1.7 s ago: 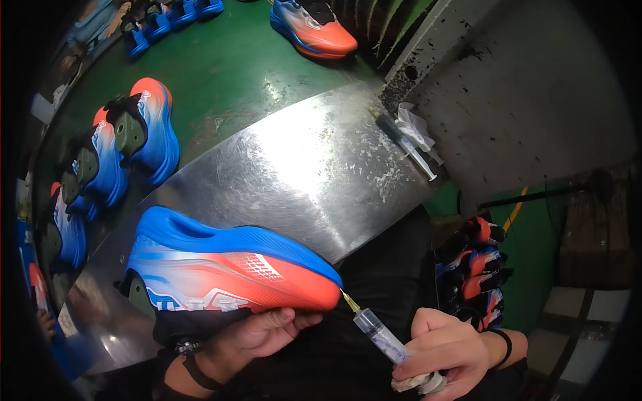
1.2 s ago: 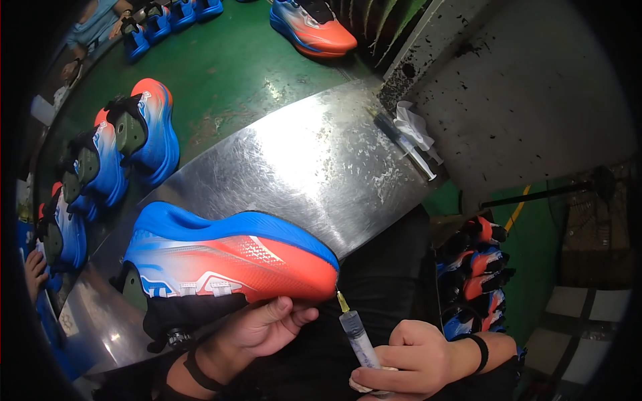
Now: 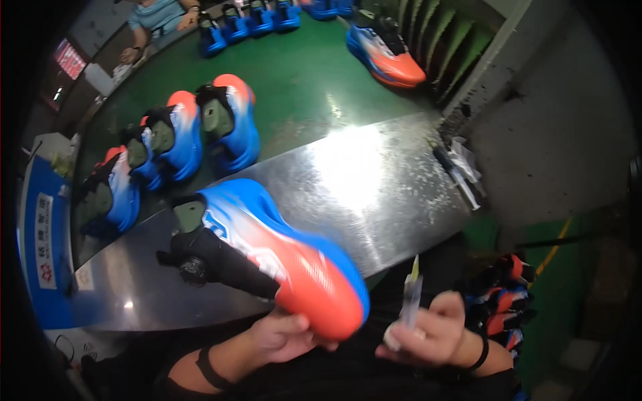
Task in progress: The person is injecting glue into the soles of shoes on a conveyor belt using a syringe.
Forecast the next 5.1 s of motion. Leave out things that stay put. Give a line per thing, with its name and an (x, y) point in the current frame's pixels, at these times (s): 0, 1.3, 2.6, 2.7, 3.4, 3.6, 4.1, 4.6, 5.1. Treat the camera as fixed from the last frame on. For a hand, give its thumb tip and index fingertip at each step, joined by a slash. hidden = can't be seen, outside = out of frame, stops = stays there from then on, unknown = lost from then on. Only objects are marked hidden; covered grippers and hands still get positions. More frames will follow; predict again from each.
clear glue syringe with rag: (410, 303) (391, 183) (330, 234) (277, 242) (166, 250) (179, 246) (254, 261) (297, 297) (312, 293)
orange and blue sneaker: (271, 259) (358, 62) stops
orange and blue sneaker: (230, 121) (236, 155) (207, 253) (199, 254) (189, 262) (189, 261) (186, 251) (213, 252) (210, 279)
left hand: (291, 315)/(327, 292) (198, 190)/(220, 224) (178, 237)/(180, 170) (176, 250)/(176, 179) (191, 282)/(167, 204) (188, 279)/(169, 202) (155, 242)/(166, 178) (157, 200)/(171, 166) (140, 240)/(147, 221)
right hand: (386, 342)/(392, 331) (372, 238)/(383, 204) (389, 339)/(356, 257) (397, 353)/(316, 265) (227, 388)/(184, 287) (255, 379)/(199, 284) (355, 343)/(287, 293) (363, 358)/(318, 323) (358, 354)/(324, 316)

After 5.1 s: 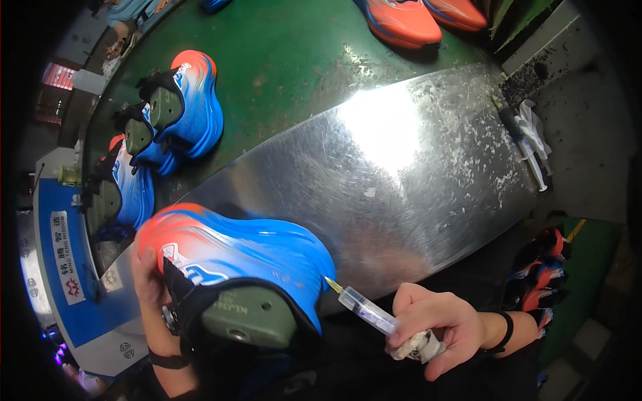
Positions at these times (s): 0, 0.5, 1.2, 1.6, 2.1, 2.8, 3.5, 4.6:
clear glue syringe with rag: (371, 313) (332, 306) (360, 379) (448, 382) (455, 365) (429, 345) (475, 237) (464, 188)
orange and blue sneaker: (239, 276) (246, 283) (298, 263) (296, 256) (303, 255) (300, 229) (262, 273) (372, 14)
left hand: (150, 251)/(156, 222) (208, 342)/(214, 306) (299, 365)/(315, 308) (347, 333)/(376, 301) (369, 305)/(392, 271) (349, 300)/(396, 268) (289, 373)/(310, 320) (201, 109)/(216, 121)
right hand: (426, 384)/(389, 342) (357, 384)/(338, 345) outside outside outside (420, 366)/(415, 372) (447, 295)/(464, 267) (459, 213)/(466, 168)

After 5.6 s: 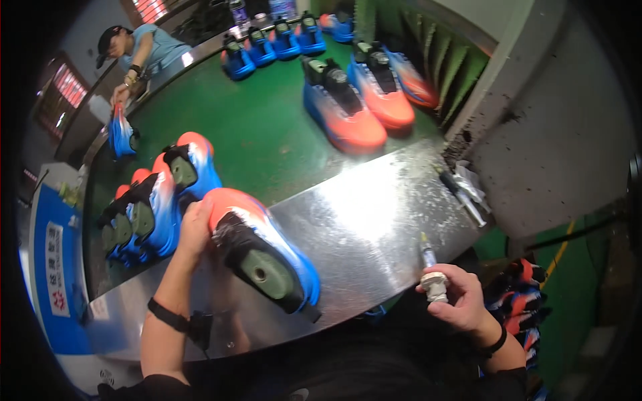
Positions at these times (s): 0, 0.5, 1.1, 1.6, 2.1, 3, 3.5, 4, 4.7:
clear glue syringe with rag: (430, 265) (359, 281) (204, 312) (222, 301) (291, 299) (329, 317) (302, 316) (303, 349) (403, 353)
orange and blue sneaker: (261, 251) (233, 284) (213, 311) (209, 304) (223, 291) (223, 312) (233, 314) (245, 300) (279, 291)
left hand: (209, 198)/(217, 204) (202, 282)/(195, 214) (220, 324)/(193, 259) (204, 315)/(188, 250) (182, 277)/(183, 223) (162, 286)/(172, 274) (198, 363)/(196, 337) (257, 378)/(273, 341) (327, 329)/(343, 307)
right hand: (428, 310)/(426, 270) (439, 382)/(388, 297) outside/(223, 350) (308, 375)/(257, 331) (380, 350)/(317, 319) (371, 365)/(344, 334) (326, 375)/(308, 340) (333, 398)/(314, 371) outside/(412, 390)

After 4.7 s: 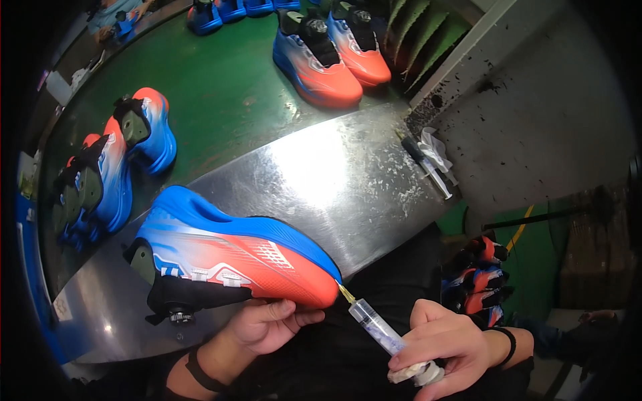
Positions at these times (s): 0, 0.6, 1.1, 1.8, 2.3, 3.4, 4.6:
clear glue syringe with rag: (379, 329) (370, 325) (352, 322) (354, 192) (342, 229) (392, 221) (188, 291)
orange and blue sneaker: (231, 261) (241, 251) (234, 232) (202, 249) (287, 65) stops
orange and blue sneaker: (147, 129) (147, 129) (147, 129) (147, 129) (147, 129) (193, 228) (194, 282)
left hand: (287, 304)/(303, 278) (294, 278)/(311, 252) (287, 270)/(313, 247) (214, 354)/(215, 298) (135, 163)/(154, 161) (126, 197)/(134, 204) (172, 291)/(149, 214)
right hand: outside/(395, 371) (377, 396)/(374, 363) (349, 351)/(344, 346) (344, 253)/(349, 213) (337, 256)/(338, 216) (379, 264)/(386, 209) outside/(212, 334)

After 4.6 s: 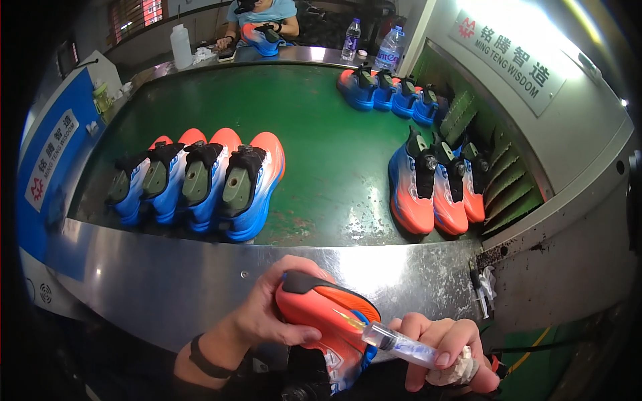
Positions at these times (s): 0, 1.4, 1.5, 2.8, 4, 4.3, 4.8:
clear glue syringe with rag: (403, 347) (389, 355) (388, 358) (357, 354) (428, 392) (417, 393) (404, 389)
orange and blue sneaker: (326, 336) (311, 316) (311, 315) (287, 332) (338, 329) (338, 327) (341, 315)
left hand: (319, 340)/(319, 275) (292, 292)/(287, 240) (290, 288)/(286, 240) (237, 378)/(240, 347) (365, 365)/(382, 353) (370, 355)/(384, 344) (375, 351)/(387, 338)
right hand: (497, 378)/(441, 364) (447, 391)/(407, 373) (445, 393)/(406, 375) outside/(361, 375) outside outside outside

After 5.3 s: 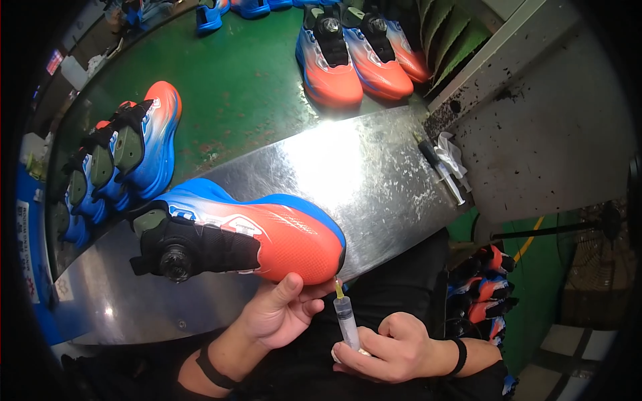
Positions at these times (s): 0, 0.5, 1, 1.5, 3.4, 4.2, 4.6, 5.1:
clear glue syringe with rag: (347, 324) (377, 219) (370, 189) (371, 188) (400, 229) (108, 293) (95, 288) (176, 275)
orange and blue sneaker: (237, 236) (205, 275) (298, 72) stops
orange and blue sneaker: (146, 141) (146, 141) (146, 141) (146, 141) (181, 250) (135, 288) (132, 287) (143, 272)
left hand: (290, 275)/(314, 255) (232, 358)/(244, 307) (239, 142)/(255, 141) (119, 175)/(136, 185) (126, 226)/(141, 154) (146, 304)/(125, 214) (150, 307)/(123, 220) (110, 266)/(121, 192)
right hand: (346, 355)/(342, 348) (364, 280)/(369, 244) (360, 242)/(366, 204) (359, 241)/(365, 205) (411, 290)/(407, 240) unknown

